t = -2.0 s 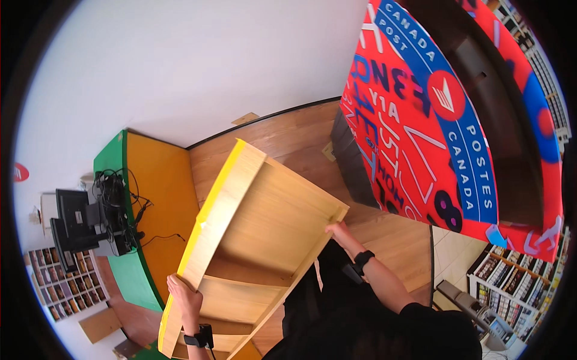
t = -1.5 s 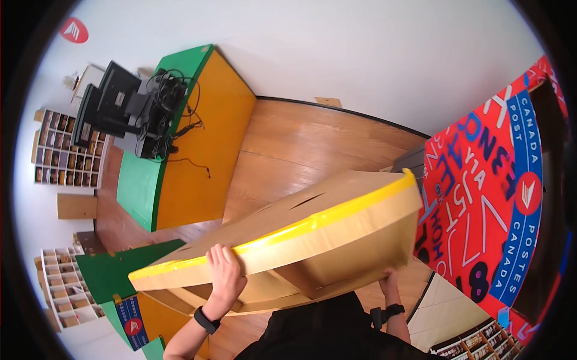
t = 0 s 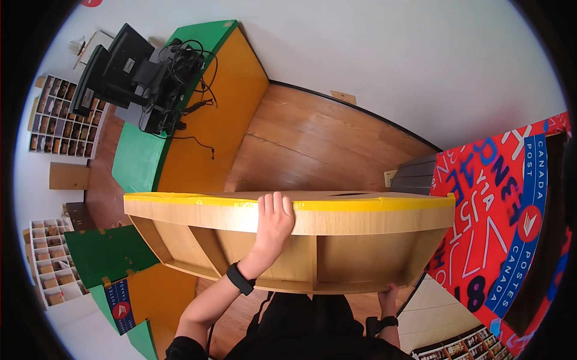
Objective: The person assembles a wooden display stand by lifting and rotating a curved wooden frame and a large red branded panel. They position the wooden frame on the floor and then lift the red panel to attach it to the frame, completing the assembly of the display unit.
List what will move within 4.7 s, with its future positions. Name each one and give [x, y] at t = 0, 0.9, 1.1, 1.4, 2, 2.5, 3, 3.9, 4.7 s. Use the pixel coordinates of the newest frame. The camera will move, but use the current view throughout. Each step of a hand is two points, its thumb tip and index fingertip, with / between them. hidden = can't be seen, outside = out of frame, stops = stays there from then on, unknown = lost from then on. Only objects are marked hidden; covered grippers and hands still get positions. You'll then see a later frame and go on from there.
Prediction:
wooden shelf unit with yellow trim: [279, 245] [256, 260] [263, 256] [269, 252] [278, 269] [276, 256] [285, 219] [220, 199] [216, 190]
left hand: [280, 214]/[284, 208] [264, 223]/[264, 189] [217, 219]/[217, 191] [220, 209]/[222, 188] [219, 223]/[223, 203] [233, 204]/[240, 183] [272, 166]/[281, 147] [165, 168]/[153, 146] [174, 190]/[174, 182]
right hand: [387, 285]/[387, 279] [405, 247]/[417, 226] [397, 224]/[399, 200] [400, 209]/[396, 192] [407, 237]/[404, 224] [416, 237]/[417, 221] [431, 229]/[435, 210] [255, 183]/[257, 144] [275, 180]/[269, 150]

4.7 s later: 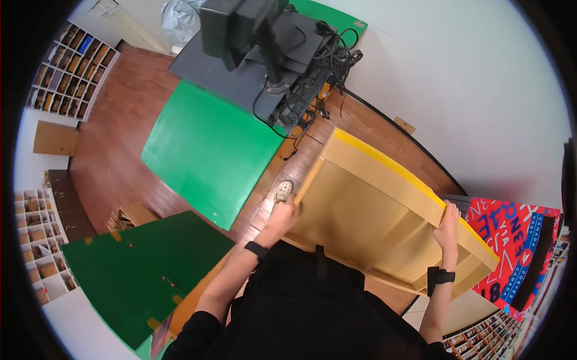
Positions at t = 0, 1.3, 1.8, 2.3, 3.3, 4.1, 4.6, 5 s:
wooden shelf unit with yellow trim: [389, 225] [417, 215] [420, 217] [404, 191] [414, 177] [438, 218] [431, 219] [429, 216]
left hand: [295, 207]/[291, 196] [321, 163]/[315, 162] [318, 161]/[311, 160] [329, 166]/[327, 159] [348, 139]/[347, 132] [330, 133]/[321, 126] [308, 137]/[298, 131] [304, 138]/[293, 130]
right hand: [438, 223]/[445, 203] [445, 206]/[457, 188] [436, 198]/[455, 174] [411, 162]/[415, 136] [429, 139]/[430, 118] [474, 287]/[471, 287] [486, 264]/[480, 263] [483, 262]/[481, 259]

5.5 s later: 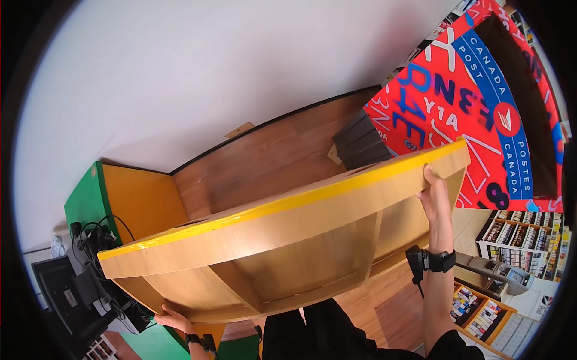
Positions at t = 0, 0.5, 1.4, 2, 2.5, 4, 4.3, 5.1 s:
wooden shelf unit with yellow trim: [298, 252] [296, 249] [272, 256] [289, 272] [293, 261] [227, 295] [223, 293] [208, 277]
left hand: [163, 305]/[159, 311] [138, 242]/[135, 226] [154, 239]/[158, 240] [151, 229]/[153, 229] [159, 241]/[147, 227] [213, 303]/[213, 302] [203, 300]/[208, 300] [209, 295]/[208, 290]
right hand: [428, 166]/[421, 161] [425, 162]/[417, 158] [428, 156]/[424, 149] [387, 187]/[409, 163] [359, 179]/[351, 155] [168, 244]/[138, 224] [168, 240]/[141, 222] [166, 219]/[147, 201]

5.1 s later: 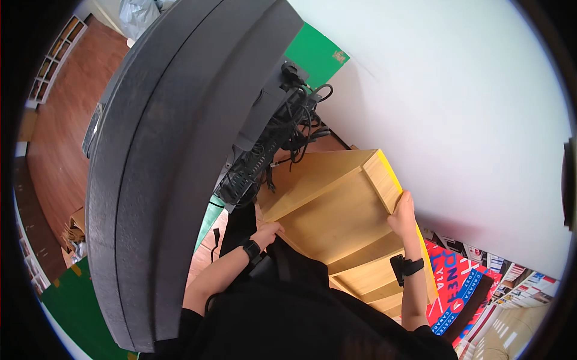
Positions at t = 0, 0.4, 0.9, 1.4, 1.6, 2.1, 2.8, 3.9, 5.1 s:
wooden shelf unit with yellow trim: [361, 247] [373, 232] [384, 237] [385, 249] [371, 236] [415, 296] [397, 285] [397, 250] [382, 211]
left hand: [279, 231]/[281, 226] [304, 201]/[301, 200] [279, 201]/[279, 199] [277, 188]/[278, 186] [290, 183]/[289, 183] [422, 295]/[427, 292] [427, 278]/[434, 276] [445, 241]/[449, 240] [343, 292]/[345, 285]
right hand: [397, 212]/[401, 193] [411, 192]/[417, 175] [397, 184]/[410, 167] [389, 207]/[413, 201] [382, 279]/[396, 275] [364, 326]/[363, 327] [376, 310]/[367, 305] [393, 276]/[391, 276] [398, 269]/[395, 266]

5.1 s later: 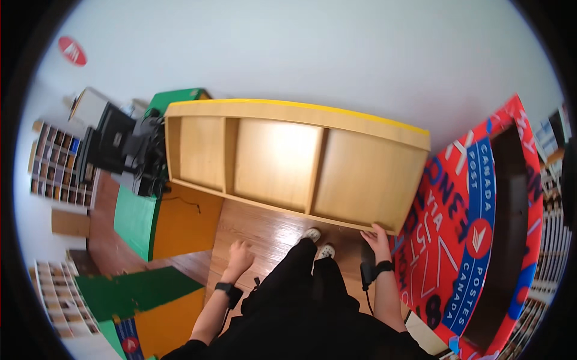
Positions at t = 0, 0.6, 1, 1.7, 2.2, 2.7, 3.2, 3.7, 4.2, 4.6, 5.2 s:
wooden shelf unit with yellow trim: [275, 162] [271, 156] [246, 158] [267, 162] [273, 155] [284, 159] [291, 155] [291, 155] [291, 155] [291, 155] [302, 165]
left hand: [251, 253]/[250, 244] [200, 257]/[197, 253] [199, 201]/[200, 202] [210, 185]/[214, 188] [209, 177]/[212, 178] [205, 185]/[205, 184] [203, 198]/[208, 200] [191, 230]/[195, 230] [227, 205]/[230, 201] [304, 157]/[308, 144] [341, 129]/[353, 114]
right hand: [374, 225]/[372, 224] [303, 206]/[308, 209] [218, 121]/[221, 107] [222, 108]/[217, 98] [228, 101]/[224, 91] [214, 107]/[214, 90] [225, 152]/[225, 140] [322, 308]/[324, 304] [348, 321]/[350, 317] [386, 278]/[384, 276] [384, 238]/[385, 240]

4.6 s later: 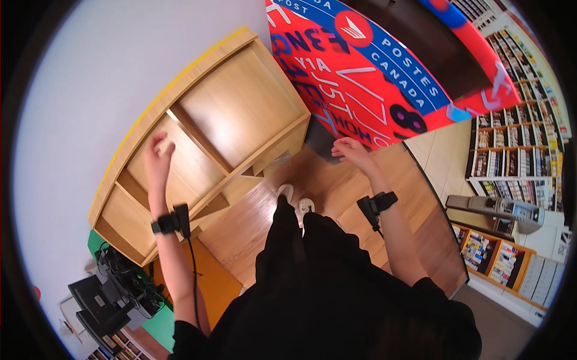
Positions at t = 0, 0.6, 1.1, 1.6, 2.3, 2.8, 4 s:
wooden shelf unit with yellow trim: [188, 162] [198, 158] [200, 164] [204, 162] [174, 155] [171, 162] [171, 162]
left hand: [173, 147]/[166, 137] [182, 105]/[178, 88] [179, 103]/[176, 91] [176, 107]/[175, 90] [187, 107]/[176, 82] [221, 265]/[220, 257] [261, 292]/[260, 288]
right hand: [334, 144]/[334, 145] [302, 126]/[306, 127] [311, 136]/[311, 130] [314, 143]/[312, 140] [297, 107]/[297, 110] [348, 135]/[344, 133] [418, 222]/[417, 216]

